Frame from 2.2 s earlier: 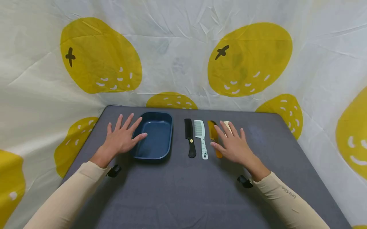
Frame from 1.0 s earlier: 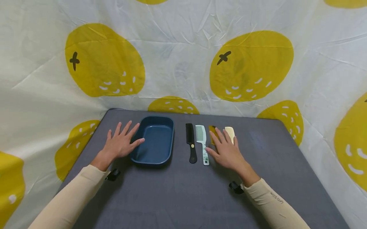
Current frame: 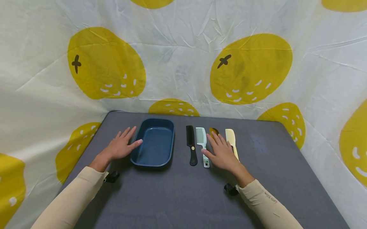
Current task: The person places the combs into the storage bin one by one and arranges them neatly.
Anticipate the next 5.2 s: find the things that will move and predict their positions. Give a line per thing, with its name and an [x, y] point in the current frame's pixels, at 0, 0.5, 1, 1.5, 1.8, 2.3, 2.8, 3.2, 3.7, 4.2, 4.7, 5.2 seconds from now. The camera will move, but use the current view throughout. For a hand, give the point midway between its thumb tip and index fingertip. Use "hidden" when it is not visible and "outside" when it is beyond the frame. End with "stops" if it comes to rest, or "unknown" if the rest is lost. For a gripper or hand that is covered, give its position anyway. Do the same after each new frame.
right hand: [209, 143] [210, 139] [210, 137] [204, 138] [202, 139] [202, 138] [198, 141] [197, 142] stops

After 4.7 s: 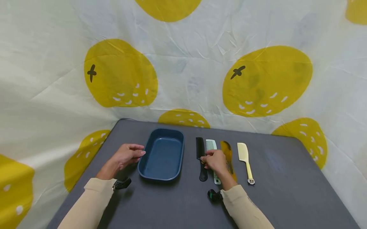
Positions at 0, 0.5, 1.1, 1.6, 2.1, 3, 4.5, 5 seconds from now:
black comb with gold dot: [201, 158] [201, 156] [198, 156] [198, 156] [199, 150] [198, 150] [193, 150] [188, 150]
right hand: [207, 156] [205, 157] [203, 158] [204, 156] [203, 151] [202, 151] [196, 150] [191, 151]

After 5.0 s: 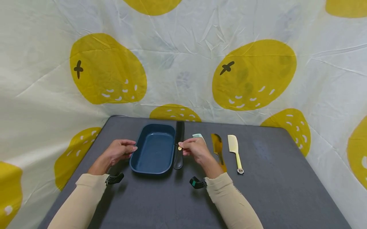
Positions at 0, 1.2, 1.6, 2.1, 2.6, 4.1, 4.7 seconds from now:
black comb with gold dot: [179, 145] [170, 146] [167, 145] [164, 145] [161, 146] [150, 147] [149, 147]
right hand: [182, 146] [173, 145] [169, 145] [166, 146] [163, 146] [151, 147] [150, 147]

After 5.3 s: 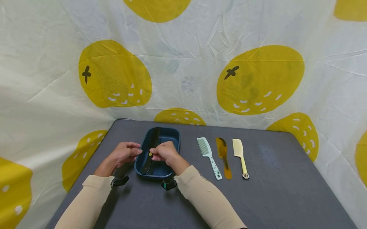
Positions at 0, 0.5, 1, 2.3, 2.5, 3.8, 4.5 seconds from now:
right hand: [153, 152] [152, 153] [154, 154] [158, 144] [163, 140] [183, 136] [191, 135]

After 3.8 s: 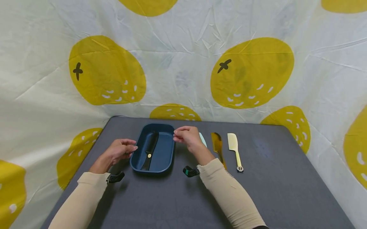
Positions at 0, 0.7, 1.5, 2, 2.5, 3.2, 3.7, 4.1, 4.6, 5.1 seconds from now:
right hand: [177, 132] [186, 131] [193, 132] [197, 132] [202, 133] [208, 137] [207, 139] [208, 142] [209, 144] [209, 146]

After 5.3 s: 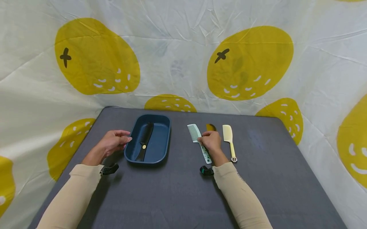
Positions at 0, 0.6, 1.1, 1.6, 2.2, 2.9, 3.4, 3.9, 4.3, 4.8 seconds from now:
mint green comb: [200, 142] [199, 143] [197, 142] [196, 136] [196, 135] [192, 135] [187, 136] [182, 135] [180, 136] [175, 137]
right hand: [204, 138] [202, 139] [201, 142] [199, 135] [199, 133] [196, 132] [190, 133] [186, 132] [183, 132] [178, 132]

